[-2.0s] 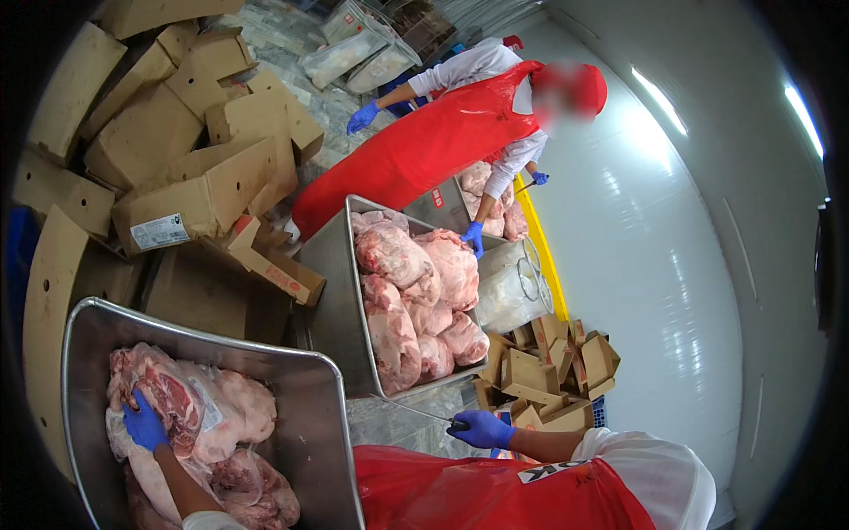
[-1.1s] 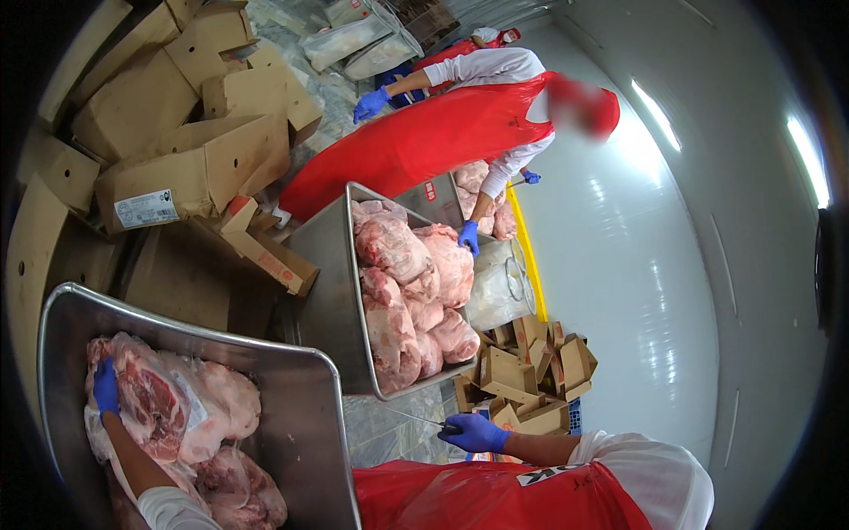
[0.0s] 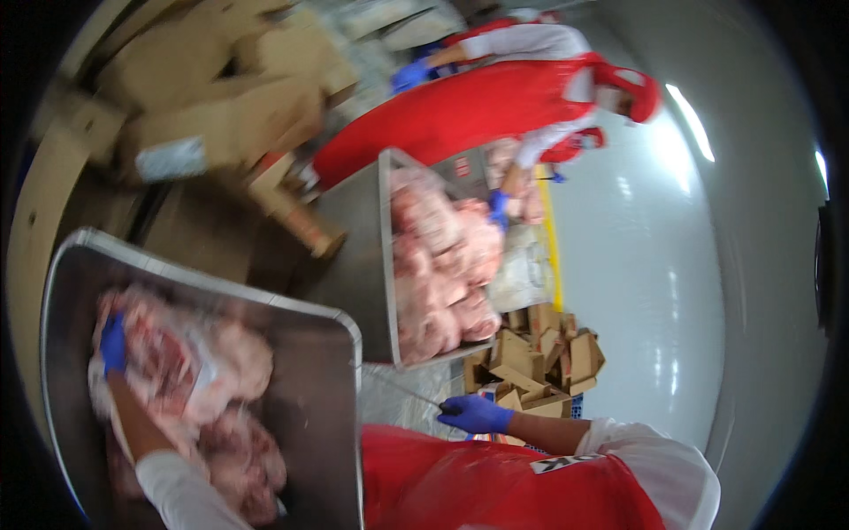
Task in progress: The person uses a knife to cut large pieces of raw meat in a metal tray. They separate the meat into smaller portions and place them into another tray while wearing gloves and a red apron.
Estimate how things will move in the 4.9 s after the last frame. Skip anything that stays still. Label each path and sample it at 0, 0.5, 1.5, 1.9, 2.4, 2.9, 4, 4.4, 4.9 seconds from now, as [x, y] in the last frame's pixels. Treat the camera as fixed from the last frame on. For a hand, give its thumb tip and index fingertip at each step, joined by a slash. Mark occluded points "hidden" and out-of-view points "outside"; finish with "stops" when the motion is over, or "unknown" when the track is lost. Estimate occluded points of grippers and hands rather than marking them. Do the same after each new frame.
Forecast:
black-handled knife: [419, 396] [330, 405] [209, 364] [214, 362] [233, 362] [267, 402] [480, 366] [516, 326] [498, 330]
large raw pork leg with red cut face: [157, 358] [161, 354] [156, 357] [159, 358] [177, 368] [225, 442] [456, 400] [500, 323] [481, 298]
left hand: [120, 314]/[116, 306] [120, 313]/[110, 310] [112, 309]/[106, 308] [115, 299]/[117, 297] [127, 321]/[127, 319] [154, 422]/[148, 412] [430, 381]/[407, 362] [501, 281]/[483, 266] [474, 331]/[479, 302]
right hand: [440, 418]/[443, 409] [351, 427]/[362, 433] [199, 349]/[203, 377] [208, 353]/[202, 375] [231, 349]/[224, 367] [267, 399]/[262, 423] [489, 376]/[467, 388] [516, 333]/[508, 338] [496, 347]/[491, 353]

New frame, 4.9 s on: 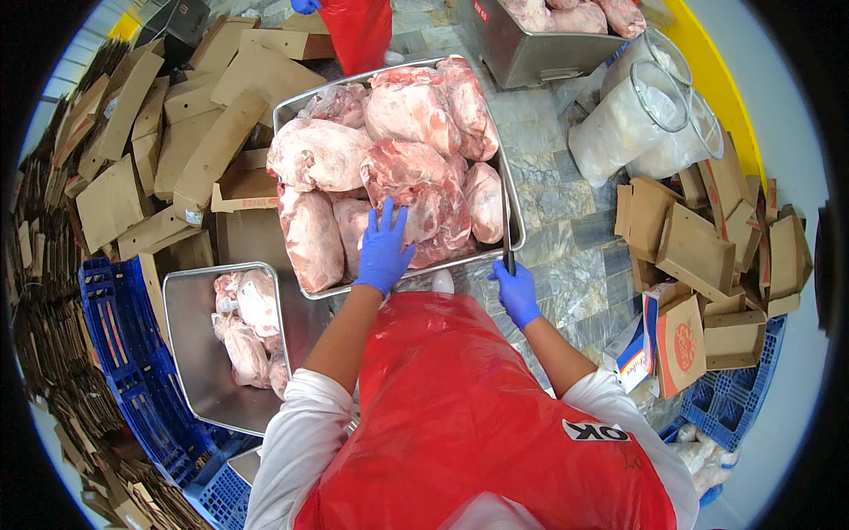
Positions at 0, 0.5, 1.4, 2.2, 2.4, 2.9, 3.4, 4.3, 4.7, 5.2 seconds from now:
black-handled knife: [507, 232] [492, 277] [469, 250] [451, 203] [449, 199] [452, 211] [456, 244] [449, 238] stops
left hand: [412, 248]/[403, 208] [410, 181]/[407, 165] [410, 162]/[409, 171] [394, 187]/[367, 176] [393, 183]/[374, 181] [392, 186]/[375, 185] [391, 178]/[377, 177] [310, 234]/[296, 209] [318, 246]/[303, 207] [319, 253]/[302, 206]
right hand: [496, 263]/[496, 270] [498, 305]/[508, 303] [481, 296]/[490, 274] [481, 225]/[476, 217] [476, 220]/[469, 207] [469, 244]/[466, 224] [462, 293]/[466, 266] [446, 215]/[448, 204] [453, 260]/[453, 240] [454, 277]/[458, 253]

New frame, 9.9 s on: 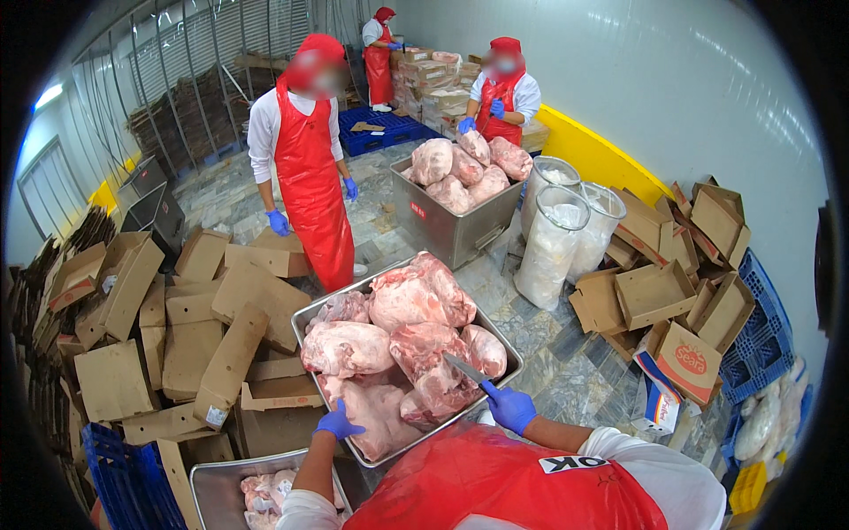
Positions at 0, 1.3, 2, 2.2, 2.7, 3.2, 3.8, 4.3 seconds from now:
black-handled knife: [478, 378] [484, 354] [475, 344] [474, 350] [475, 383] [492, 366] [485, 340] [478, 378]
left hand: [364, 433]/[337, 398] [357, 441]/[331, 404] [361, 437]/[335, 402] [363, 438]/[336, 402] [360, 436]/[334, 400] [418, 369]/[402, 356] [428, 380]/[399, 353] [423, 382]/[396, 355]
right hand: [490, 400]/[485, 382] [504, 372]/[496, 364] [490, 353]/[486, 352] [492, 362]/[485, 357] [492, 412]/[488, 392] [513, 390]/[507, 375] [503, 346]/[500, 347] [499, 404]/[492, 387]

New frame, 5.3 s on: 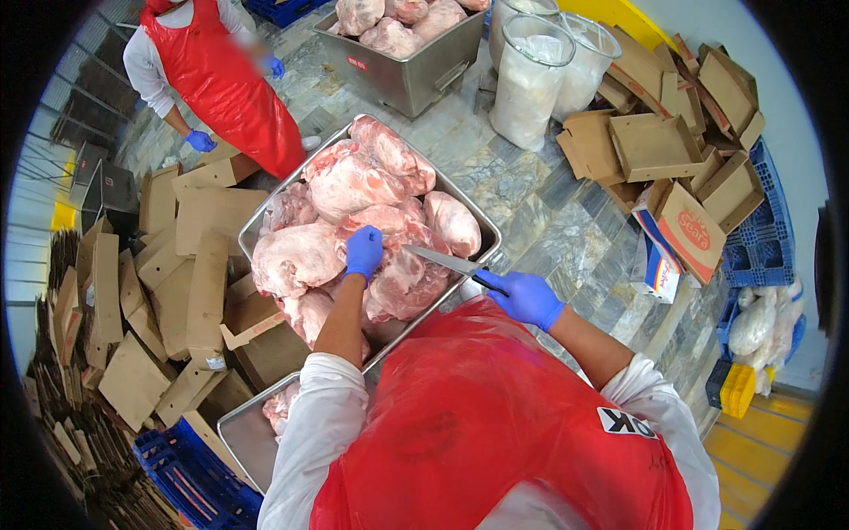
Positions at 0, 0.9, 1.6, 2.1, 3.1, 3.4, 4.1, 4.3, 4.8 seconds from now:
black-handled knife: [459, 266] [431, 256] [431, 257] [440, 273] [439, 267] [436, 265] [422, 260] [425, 264] [430, 267]
left hand: [376, 233]/[376, 237] [389, 242]/[387, 245] [398, 244]/[391, 243] [384, 243]/[384, 244] [381, 246]/[379, 246] stops
right hand: [492, 296]/[480, 274] [461, 276]/[450, 264] [446, 271]/[449, 266] [468, 307]/[460, 285] [471, 298]/[461, 279] [471, 289]/[460, 272] [446, 273]/[443, 266] [450, 289]/[441, 270] [458, 293]/[446, 271]

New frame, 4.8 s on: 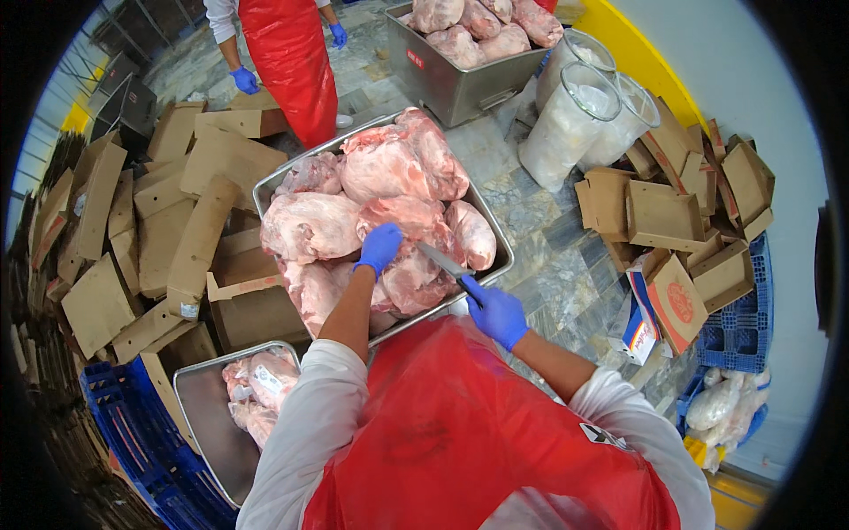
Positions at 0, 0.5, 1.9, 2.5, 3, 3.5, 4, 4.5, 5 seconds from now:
black-handled knife: [452, 269] [441, 245] [456, 263] [463, 264] [462, 244] [450, 242] [446, 232] [445, 233] [448, 242]
right hand: [473, 301]/[466, 277] [467, 257]/[459, 251] [483, 296]/[472, 273] [490, 291]/[481, 272] [492, 275]/[484, 260] [482, 264]/[472, 254] [481, 248]/[468, 238] [481, 245]/[468, 240] [482, 265]/[464, 248]

